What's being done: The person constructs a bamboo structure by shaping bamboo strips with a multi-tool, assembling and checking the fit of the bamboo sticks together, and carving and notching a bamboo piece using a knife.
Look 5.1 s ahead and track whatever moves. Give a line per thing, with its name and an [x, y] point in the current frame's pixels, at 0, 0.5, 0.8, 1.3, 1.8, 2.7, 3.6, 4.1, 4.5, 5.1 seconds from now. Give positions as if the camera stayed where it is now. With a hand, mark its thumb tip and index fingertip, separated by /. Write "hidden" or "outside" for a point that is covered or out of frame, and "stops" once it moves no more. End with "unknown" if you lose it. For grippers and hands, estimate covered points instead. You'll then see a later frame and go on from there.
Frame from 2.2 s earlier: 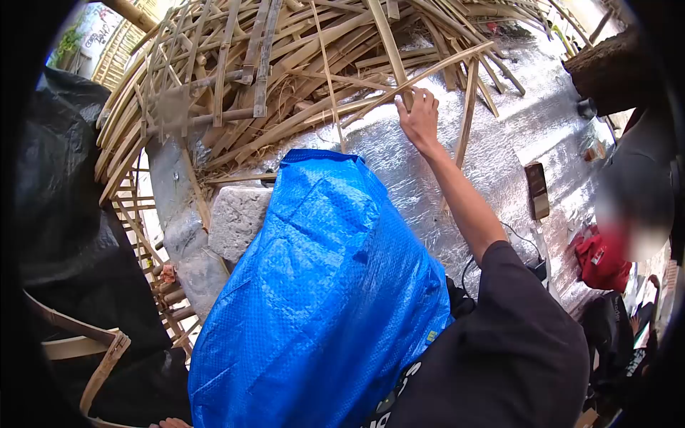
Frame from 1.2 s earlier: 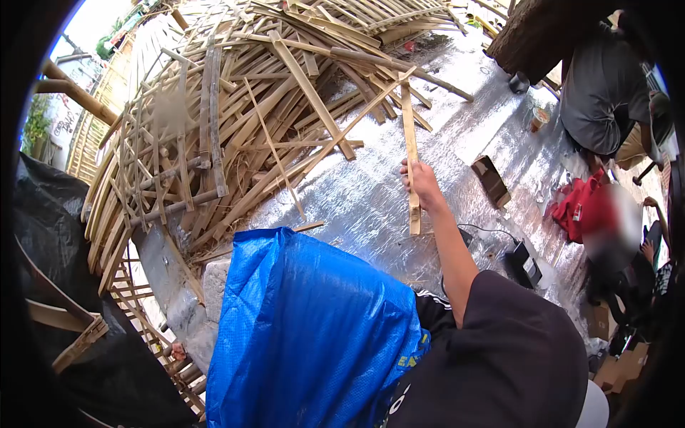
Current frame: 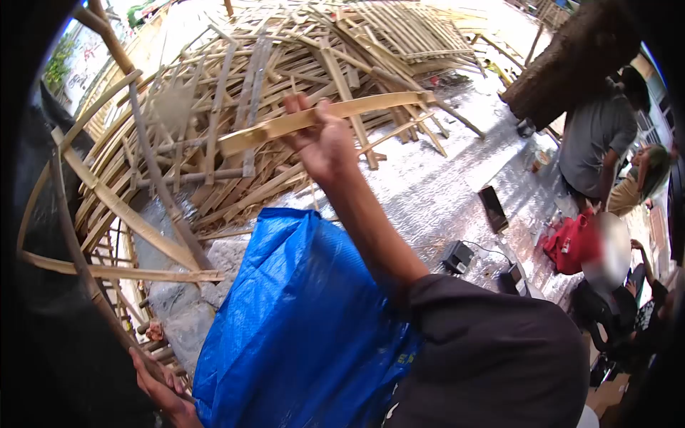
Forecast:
split bamboo strip with a node: [321, 113] [192, 118] [181, 142] [195, 150] [161, 154] [107, 152] [122, 132] [156, 112] [156, 115] [114, 140]
triangular bamboo frame: [118, 209] [118, 209] [115, 209] [118, 209] [120, 209] [83, 204] [102, 191] [108, 208] [107, 206] [113, 214]
left hand: [126, 353]/[146, 356] [125, 349]/[147, 358] [118, 336]/[140, 345] unknown
right hand: [322, 106]/[312, 103] [175, 113]/[178, 122] [179, 131]/[173, 141] [186, 124]/[181, 143] [158, 180]/[172, 179] [152, 176]/[158, 185] [159, 153]/[168, 176] [178, 129]/[175, 171] [179, 128]/[174, 173] [150, 172]/[169, 184]

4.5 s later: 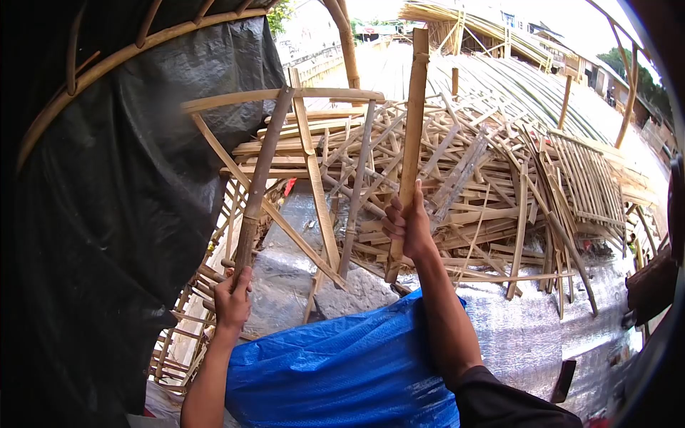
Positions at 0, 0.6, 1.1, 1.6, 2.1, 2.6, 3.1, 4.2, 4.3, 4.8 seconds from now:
split bamboo strip with a node: [411, 158] [368, 146] [344, 151] [376, 148] [404, 192] [417, 169] [295, 226] [218, 297] [223, 297] [233, 287]
triangular bamboo frame: [302, 173] [301, 183] [301, 191] [300, 179] [317, 237] [353, 214] stops
black hammer multi-tool with folding knife: hidden hidden hidden hidden hidden hidden hidden [414, 297] [417, 297] [474, 312]
left hand: [247, 268]/[247, 292] [250, 270]/[250, 293] [254, 273]/[253, 295] [248, 268]/[251, 289] [272, 283]/[272, 304] [308, 255]/[277, 239] [286, 176]/[304, 177] [200, 268]/[223, 282] [208, 269]/[231, 283] [236, 270]/[247, 279]
right hand: [422, 181]/[399, 208] [383, 194]/[389, 212] [373, 200]/[387, 218] [397, 185]/[390, 207] [410, 181]/[396, 200] [424, 183]/[409, 207] [318, 234]/[320, 256] [418, 311]/[429, 302] [421, 309]/[430, 305] [472, 328]/[460, 328]

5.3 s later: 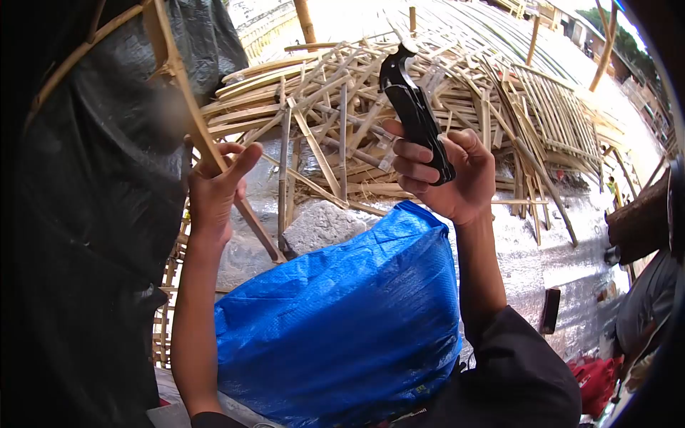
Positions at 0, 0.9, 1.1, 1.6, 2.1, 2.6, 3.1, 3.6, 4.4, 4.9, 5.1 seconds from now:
split bamboo strip with a node: [208, 152] [247, 181] [244, 184] [253, 188] [260, 190] [236, 190] [252, 191] stops
black hammer multi-tool with folding knife: [415, 116] [283, 193] [283, 195] [288, 196] [293, 196] [268, 187] [285, 192] stops
left hand: [253, 149]/[244, 152] [279, 182]/[258, 205] [281, 182]/[257, 203] [288, 186]/[269, 200] [294, 188]/[274, 201] [267, 178]/[253, 196] [285, 182]/[267, 195] stops
right hand: [454, 123]/[387, 130] [289, 187]/[280, 214] [293, 189]/[286, 211] [295, 198]/[299, 206] [300, 206]/[308, 206] [312, 185]/[306, 189] [296, 197]/[294, 192] [294, 195]/[291, 174] [293, 199]/[289, 182] [296, 199]/[292, 181] [297, 199]/[295, 184]

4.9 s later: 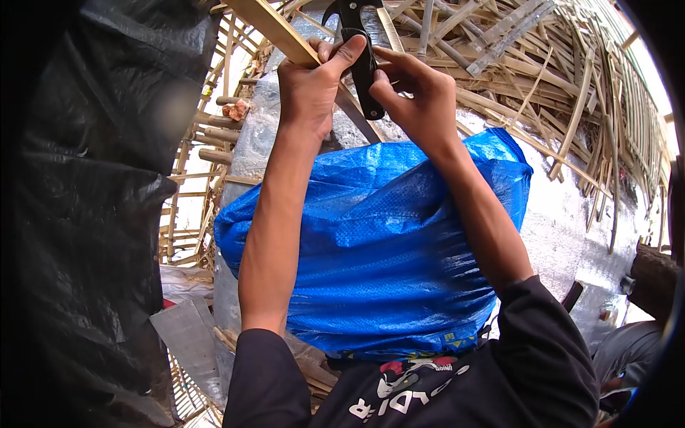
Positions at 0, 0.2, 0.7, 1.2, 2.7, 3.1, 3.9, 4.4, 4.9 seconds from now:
split bamboo strip with a node: [301, 53] [307, 56] [311, 56] [314, 56] [273, 60] [252, 67] [254, 55] [206, 70] [208, 69]
black hammer multi-tool with folding knife: [362, 60] [365, 61] [370, 61] [369, 61] [337, 47] [311, 43] [427, 62] [417, 61] [491, 57]
left hand: [360, 42]/[329, 60] [367, 46]/[333, 62] [374, 51]/[339, 64] [374, 53]/[340, 63] [325, 34]/[293, 51] [296, 31]/[279, 48] [313, 26]/[297, 42] [237, 30]/[242, 33] [236, 30]/[238, 33]
right hand: [378, 78]/[376, 50] [378, 78]/[377, 56] [380, 79]/[380, 59] [378, 83]/[382, 62] [393, 57]/[398, 54] [350, 89]/[358, 73] [426, 55]/[432, 42] [410, 43]/[416, 32] [499, 44]/[514, 46]

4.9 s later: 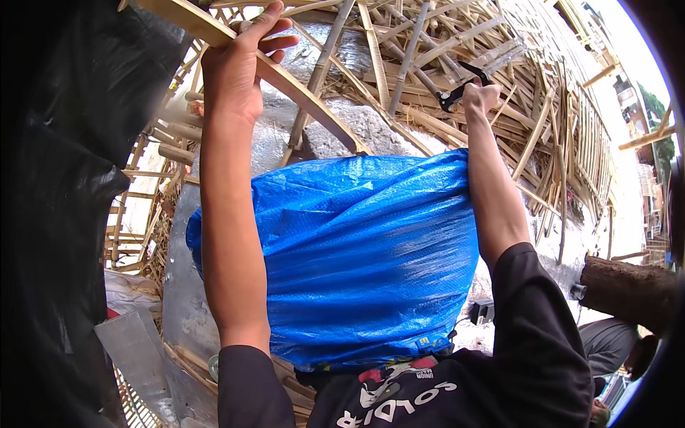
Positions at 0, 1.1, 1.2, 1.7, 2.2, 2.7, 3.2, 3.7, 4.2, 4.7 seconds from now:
split bamboo strip with a node: [230, 43] [245, 45] [246, 46] [242, 45] [240, 35] [268, 10] [338, 7] [349, 1] outside [376, 0]
black hammer multi-tool with folding knife: [463, 90] [463, 109] [464, 107] [459, 113] [453, 109] [455, 108] [472, 81] [488, 2] outside outside
left hand: [278, 11]/[269, 17] [293, 16]/[279, 28] [294, 15]/[277, 30] [294, 14]/[281, 25] [303, 12]/[273, 36] [343, 8]/[313, 30] [313, 13]/[355, 27] [334, 17]/[367, 38] [361, 29]/[384, 44] [370, 32]/[388, 46]
right hand: [473, 80]/[486, 83] [462, 109]/[480, 105] [463, 112]/[480, 107] [462, 118]/[475, 115] [454, 117]/[467, 112] [452, 118]/[461, 117] [497, 59]/[481, 60] [483, 1]/[478, 1] outside outside

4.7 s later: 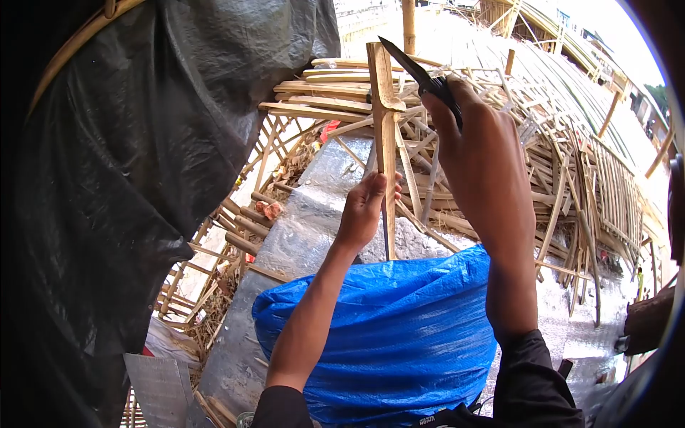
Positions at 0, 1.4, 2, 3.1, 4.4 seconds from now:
split bamboo strip with a node: [386, 148] [402, 136] [407, 140] [427, 145] [416, 142]
black hammer multi-tool with folding knife: [446, 96] [592, 159] [498, 56] [475, 63] [445, 88]
left hand: [383, 175]/[400, 180] [400, 151]/[403, 152] [390, 134]/[378, 116] [417, 44]/[407, 38] [404, 43]/[395, 38]
right hand: [438, 100]/[444, 99] [491, 37]/[515, 56] [479, 61]/[502, 62] [496, 139]/[486, 107] [444, 109]/[462, 115]

